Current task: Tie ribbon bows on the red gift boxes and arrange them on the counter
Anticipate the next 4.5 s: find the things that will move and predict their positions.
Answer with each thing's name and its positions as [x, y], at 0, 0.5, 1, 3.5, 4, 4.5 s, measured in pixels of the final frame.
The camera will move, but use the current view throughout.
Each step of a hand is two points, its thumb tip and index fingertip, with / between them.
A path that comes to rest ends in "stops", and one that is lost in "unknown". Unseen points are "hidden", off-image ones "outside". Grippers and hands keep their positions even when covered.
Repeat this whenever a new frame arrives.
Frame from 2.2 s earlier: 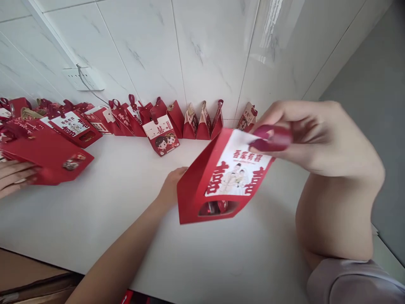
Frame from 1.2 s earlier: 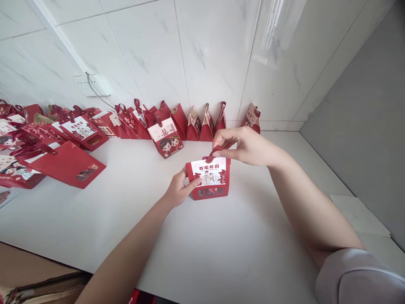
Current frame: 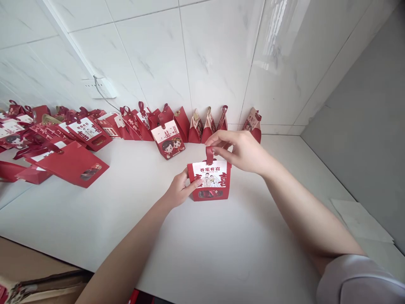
red window gift box with white wedding label: [210, 180] [212, 176] [213, 174] [226, 176] stops
red gift box with cartoon couple: hidden hidden hidden [166, 155] [179, 161] [179, 161]
left hand: [203, 179]/[202, 171] [210, 163]/[208, 151] [207, 163]/[200, 164] [150, 142]/[141, 147] [163, 167]/[162, 158] [161, 139]/[155, 132]
right hand: [217, 151]/[210, 151] [219, 150]/[215, 150] [214, 151]/[217, 157] unknown

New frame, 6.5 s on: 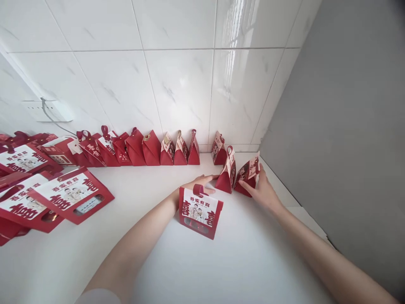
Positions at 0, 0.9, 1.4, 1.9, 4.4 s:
red gift box with cartoon couple: [248, 177] [254, 163] [240, 151] [228, 149] [228, 150]
red gift box with cartoon couple: hidden [237, 163] [227, 151] [216, 151] [215, 152]
small red triangular gift box: [219, 149] [219, 149] [214, 148] [205, 150] [203, 152]
right hand: [239, 180]/[257, 162] [244, 173]/[267, 162] [233, 162]/[245, 153] [220, 161]/[238, 150] outside

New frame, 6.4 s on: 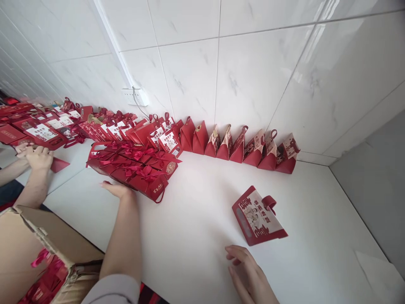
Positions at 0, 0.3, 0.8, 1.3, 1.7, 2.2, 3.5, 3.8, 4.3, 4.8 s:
red window gift box with white wedding label: [258, 217] [258, 217] [258, 217] [256, 210] [246, 198] [243, 196] [241, 197] [239, 197] stops
red ribbon box with gold emblem and lettering: hidden [151, 184] [151, 179] [154, 183] [154, 183] [154, 183] [151, 180] [154, 182] [184, 189] [187, 171]
red ribbon box with gold emblem: [168, 167] [168, 167] [168, 167] [168, 167] [168, 167] [168, 167] [168, 167] [168, 164] [199, 167] [196, 151]
right hand: [235, 266]/[227, 252] [237, 272]/[228, 256] [247, 274]/[239, 263] [259, 226]/[265, 207] [253, 211]/[257, 194] [259, 209]/[260, 198] [254, 211]/[250, 210] stops

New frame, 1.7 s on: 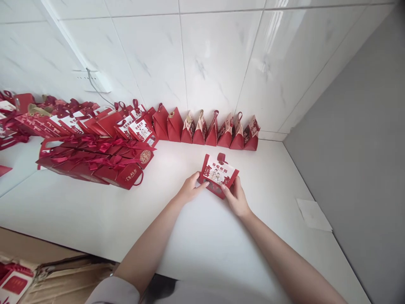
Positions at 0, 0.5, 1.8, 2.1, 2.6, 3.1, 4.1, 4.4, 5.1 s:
red window gift box with white wedding label: [218, 176] [215, 174] [213, 175] [212, 175] [212, 175] [211, 174] [190, 212] stops
red ribbon box with gold emblem and lettering: [125, 173] [125, 173] [123, 172] [128, 174] [160, 176] [161, 159] [178, 142] stops
red ribbon box with gold emblem: [142, 156] [142, 156] [142, 156] [141, 155] [174, 154] [169, 139] [161, 137] stops
red ribbon box with gold emblem and lettering: hidden hidden hidden [89, 202] [89, 202] [89, 202] [96, 203] [150, 185] [194, 141]
left hand: [208, 182]/[209, 176] [204, 178]/[208, 172] [133, 161]/[120, 153] [138, 157]/[126, 147] [173, 161]/[163, 149] [174, 147]/[160, 129] [127, 186]/[101, 181] [172, 192]/[169, 174] [201, 150]/[202, 135]
right hand: [223, 185]/[227, 171] [228, 182]/[230, 174] [225, 184]/[222, 185] [224, 183]/[223, 185] [224, 184]/[222, 184] [223, 183]/[222, 183] [208, 227]/[205, 208] [206, 235]/[202, 212] [207, 231]/[202, 207]

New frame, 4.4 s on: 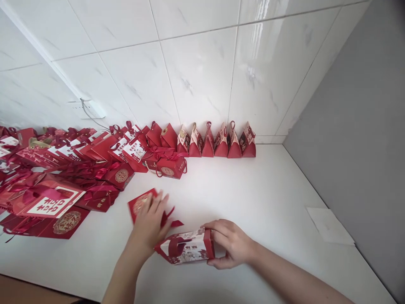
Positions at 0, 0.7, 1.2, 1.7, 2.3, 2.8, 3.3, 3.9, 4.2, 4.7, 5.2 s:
red window gift box with white wedding label: [187, 246] [188, 243] [188, 242] [188, 245] [187, 241] [191, 230] [191, 229] [191, 232] [192, 236] stops
red ribbon box with gold emblem and lettering: [147, 211] [190, 157] [192, 156] [192, 156] [207, 174] [213, 177] [191, 165] [191, 160] [188, 162] stops
red ribbon box with white double-happiness label: hidden hidden hidden hidden hidden hidden [44, 251] [44, 251] [133, 178] [182, 191] [208, 177]
left hand: [170, 216]/[167, 196] [198, 165]/[197, 150] [179, 169]/[170, 156] [200, 163]/[197, 143] [210, 174]/[206, 156] [218, 184]/[217, 159] [199, 166]/[193, 151] [188, 165]/[184, 150] [140, 171]/[122, 167] [176, 202]/[171, 182] [157, 210]/[161, 206]
right hand: [209, 269]/[203, 240] [210, 262]/[202, 233] [209, 261]/[202, 231] [210, 260]/[201, 233] [208, 260]/[202, 233] [209, 247]/[206, 225] [210, 247]/[206, 225] [210, 247]/[206, 225] [219, 251]/[207, 232] [214, 211]/[217, 194] [213, 185]/[206, 175]

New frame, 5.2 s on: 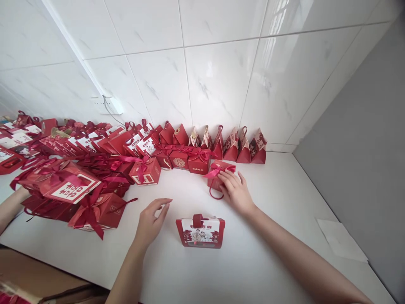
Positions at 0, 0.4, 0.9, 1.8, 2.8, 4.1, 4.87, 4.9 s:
red ribbon box with white double-happiness label: [221, 176] [219, 168] [220, 163] stops
red ribbon box with white double-happiness label: [146, 171] [147, 172] [203, 184] [244, 177] [252, 161] [241, 166] stops
red ribbon box with loop handle: hidden hidden hidden [168, 195] [266, 200] [264, 169] stops
red ribbon box with gold emblem: hidden hidden hidden [103, 216] [103, 216] [97, 217] [110, 189] [110, 189]
left hand: [168, 204]/[171, 200] [154, 174]/[133, 167] [174, 187]/[172, 186] [171, 203]/[167, 185] [245, 174]/[254, 163] [129, 188]/[116, 183] [109, 169]/[52, 171] [105, 170]/[46, 174]
right hand: [223, 185]/[216, 175] [218, 178]/[219, 165] [213, 189]/[213, 173] [237, 184]/[240, 166] [270, 209]/[263, 189] [264, 175]/[259, 169] [279, 183]/[274, 176] [278, 183]/[274, 176]

